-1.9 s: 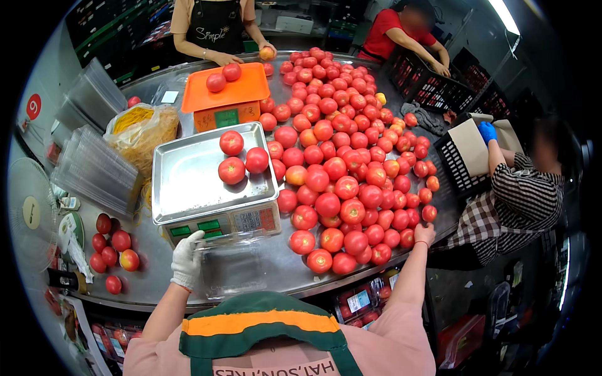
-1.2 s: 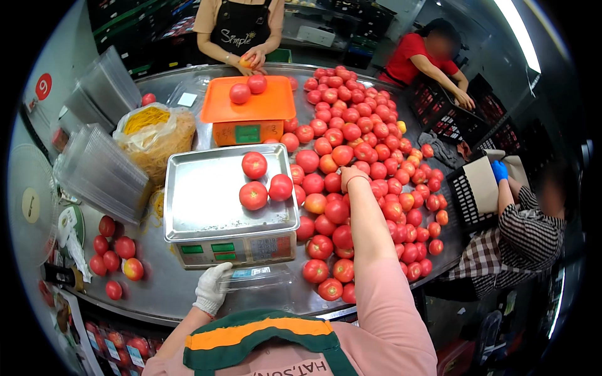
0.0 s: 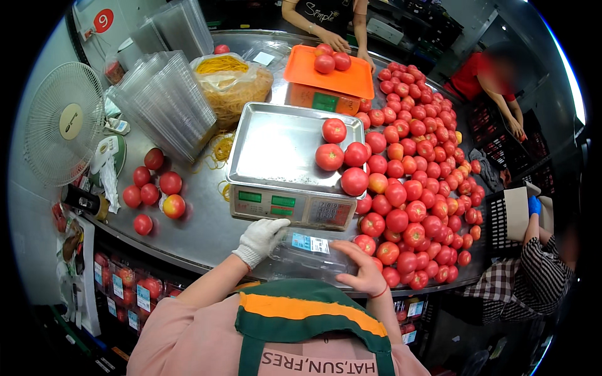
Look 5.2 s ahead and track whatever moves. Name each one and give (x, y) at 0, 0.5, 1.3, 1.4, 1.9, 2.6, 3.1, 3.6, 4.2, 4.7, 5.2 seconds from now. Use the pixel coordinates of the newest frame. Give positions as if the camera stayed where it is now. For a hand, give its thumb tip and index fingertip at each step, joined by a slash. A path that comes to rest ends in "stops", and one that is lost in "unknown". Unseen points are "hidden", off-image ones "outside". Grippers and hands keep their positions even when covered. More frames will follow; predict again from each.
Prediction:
clear plastic clamshell box with label: (312, 258) (309, 251) (309, 230) stops
red tomato: (329, 157) (329, 157) (324, 155) (315, 154) (305, 163) (302, 163) (300, 162) (301, 162) (307, 164) stops
left hand: (284, 233)/(286, 222) (264, 211)/(270, 182) (325, 168)/(329, 144) (316, 167)/(319, 142) (296, 173)/(284, 137) unknown
right hand: (338, 273)/(335, 249) (340, 239)/(343, 226) (335, 185)/(348, 164) (335, 184)/(349, 164) (371, 166)/(375, 162) (391, 182)/(395, 181) (421, 205)/(429, 200) (430, 209)/(432, 210) (405, 204)/(411, 200) (396, 181)/(400, 183) (396, 177)/(401, 183)

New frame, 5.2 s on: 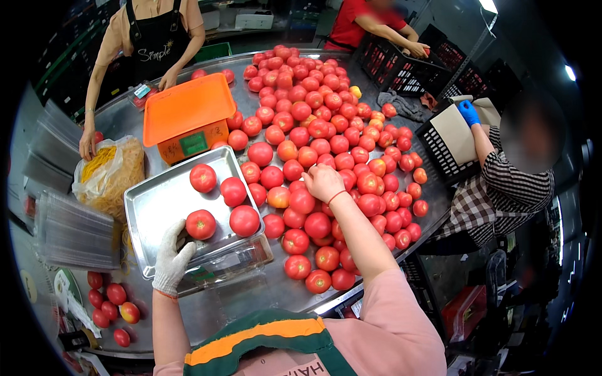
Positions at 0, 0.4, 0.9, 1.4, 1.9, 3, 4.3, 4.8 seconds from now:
clear plastic clamshell box with label: (237, 280) (237, 280) (237, 280) (237, 280) (250, 293) (247, 285) (252, 281) (254, 284)
red tomato: (202, 178) (202, 178) (202, 178) (202, 178) (202, 178) (202, 178) (202, 178) (189, 173)
red tomato: (200, 225) (199, 227) (202, 231) (194, 224) (194, 224) (180, 210) hidden hidden
red tomato: (245, 221) (245, 221) (245, 221) (245, 221) (245, 221) (269, 205) hidden (262, 284)
red tomato: hidden hidden (321, 100) (214, 180) (210, 172) (232, 184) (264, 304) (262, 310)
left hand: (192, 246)/(183, 221) (190, 251)/(183, 226) (193, 260)/(185, 233) (190, 264)/(184, 237) (233, 304)/(232, 281) (183, 204)/(181, 191) (260, 291)/(260, 273) (262, 293)/(262, 275)
right hand: (303, 174)/(311, 176) (338, 127)/(339, 127) (319, 103)/(316, 100) (225, 193)/(204, 172) (213, 182)/(202, 165) (266, 200)/(268, 187) (267, 307)/(253, 303) (183, 186)/(174, 172)

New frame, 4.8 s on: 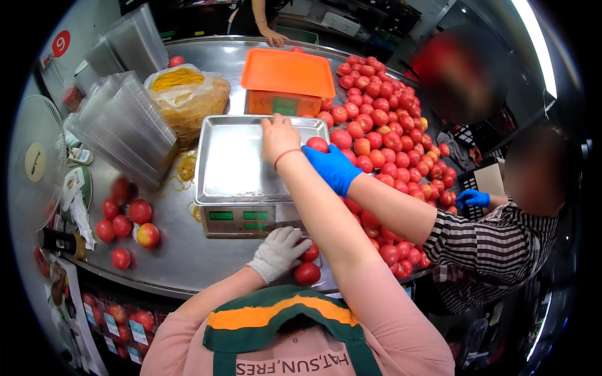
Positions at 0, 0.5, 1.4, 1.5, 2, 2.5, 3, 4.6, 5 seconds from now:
clear plastic clamshell box with label: (296, 249) (297, 243) (291, 245) (289, 244) (284, 260) (277, 258) (273, 262) (269, 266) (255, 259)
red tomato: (277, 129) (288, 270) (280, 269) (280, 269) hidden hidden hidden hidden hidden
yellow rubber band: hidden hidden hidden hidden hidden hidden (200, 212) (220, 233) hidden
left hand: (297, 261)/(308, 243) (297, 249)/(305, 239) (277, 275)/(288, 262) (266, 259)/(265, 234) (255, 259)/(247, 237) (248, 267)/(240, 253) (217, 227)/(216, 217) (232, 218)/(231, 216) (236, 241)/(242, 236)
right hand: (267, 137)/(265, 121) (286, 284)/(280, 256) (314, 269)/(321, 254) (317, 273)/(326, 256) (320, 278)/(317, 261) (305, 275)/(315, 245) (288, 270)/(302, 267) (278, 261)/(285, 264) (277, 248)/(275, 246)

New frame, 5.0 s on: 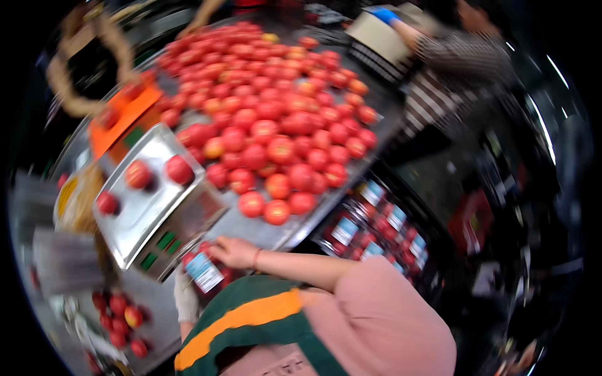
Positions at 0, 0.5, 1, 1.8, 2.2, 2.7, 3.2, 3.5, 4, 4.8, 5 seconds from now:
clear plastic clamshell box with label: (207, 270) (272, 211) (429, 265) hidden hidden hidden hidden hidden hidden hidden hidden
clear plastic clamshell box with label: hidden hidden hidden hidden (56, 258) (28, 261) (208, 255) (207, 249) stops
red tomato: (179, 170) (179, 170) (179, 170) (179, 170) (179, 170) (179, 170) (179, 170) (179, 170) (207, 141) (250, 194) (257, 200)
red tomato: (107, 203) (107, 203) (107, 203) (107, 203) (107, 203) (107, 203) (107, 203) (107, 203) (107, 206) (144, 266) (130, 289)
left hand: (183, 267)/(189, 258) (232, 270)/(213, 214) (199, 249)/(195, 235) (48, 267)/(36, 258) (47, 262)/(51, 260) (33, 268)/(32, 270) (228, 291)/(232, 281) (127, 223)/(112, 212) (101, 198)/(102, 192) (153, 269)/(143, 247) (130, 286)/(124, 273)
right hand: (211, 248)/(215, 246) (295, 223)/(277, 192) (440, 270)/(445, 268) (295, 244)/(295, 244) (298, 238)/(297, 239) (296, 240)/(295, 242) (237, 240)/(233, 212) (223, 205)/(220, 184) (211, 150)/(208, 139) (256, 171)/(236, 176) (263, 176)/(243, 182)

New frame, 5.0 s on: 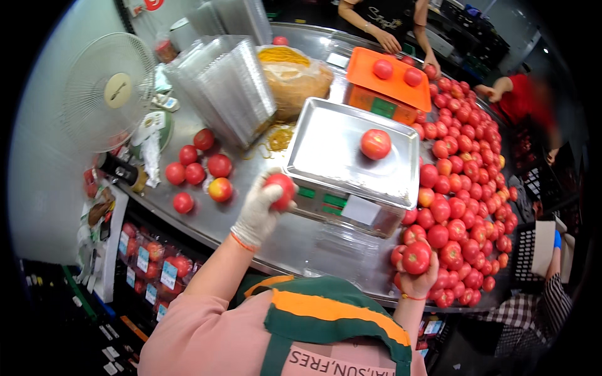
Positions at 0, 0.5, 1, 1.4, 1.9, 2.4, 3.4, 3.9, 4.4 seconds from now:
clear plastic clamshell box with label: (348, 240) (348, 240) (348, 240) (348, 240) (348, 240) (353, 255) (356, 243) stops
red tomato: (417, 258) (384, 254) (340, 238) (322, 142) (323, 150) (323, 150) (328, 159) (346, 226) hidden
red tomato: (278, 191) (149, 160) (157, 188) stops
red tomato: hidden (454, 250) (454, 250) (450, 249) (416, 183) (403, 178) (430, 195) (391, 248) (372, 250)
left hand: (275, 186)/(275, 168) (154, 155)/(143, 151) (329, 241)/(340, 204) (328, 137)/(326, 126) (336, 204)/(343, 180) (324, 231)/(337, 219) (320, 141)/(336, 145) (350, 213)/(360, 210) (340, 258)/(365, 245)
right hand: (437, 252)/(421, 237) (401, 249)/(389, 236) (363, 248)/(363, 227) (437, 249)/(455, 240) (406, 193)/(421, 171) (423, 224)/(420, 219) (443, 192)/(425, 182) (380, 255)/(390, 235) (375, 173)/(383, 153)

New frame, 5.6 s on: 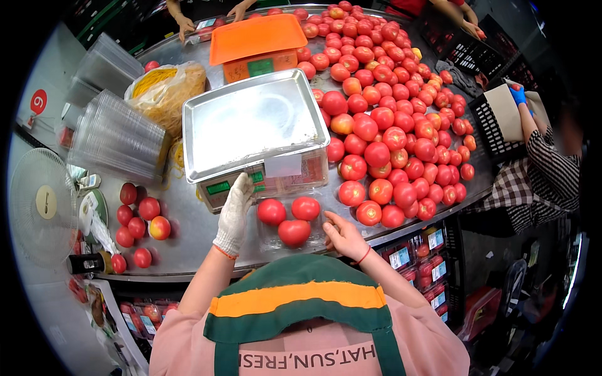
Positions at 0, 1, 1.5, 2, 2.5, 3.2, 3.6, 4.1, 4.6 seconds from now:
clear plastic clamshell box with label: (290, 209) (287, 208) (286, 212) (287, 223) (291, 221) (284, 232) (273, 227) stops
red tomato: (271, 211) (267, 207) (267, 212) (265, 211) (269, 210) (270, 242) (261, 235) (261, 235) hidden
large orange-red tomato: (293, 232) (294, 232) (291, 233) (291, 234) (294, 230) (295, 248) (292, 245) (292, 245) hidden
red tomato: (305, 208) (298, 209) (302, 210) (302, 207) (306, 205) (289, 214) (277, 206) (277, 206) hidden
yellow rubber band: hidden hidden hidden hidden hidden (179, 174) (198, 197) (237, 202) hidden
left hand: (238, 189)/(242, 176) (300, 231)/(304, 205) (228, 190)/(246, 184) (255, 241)/(248, 228) (254, 242)/(257, 231) (183, 181)/(176, 176) (193, 193)/(197, 193) (234, 201)/(230, 193) (246, 224)/(246, 217)
right hand: (324, 225)/(323, 216) (310, 221)/(307, 197) (327, 224)/(321, 216) (327, 235)/(322, 220) (329, 228)/(327, 203) (303, 251)/(314, 242) (301, 214)/(302, 203) (276, 223)/(287, 224) (285, 213)/(285, 205)

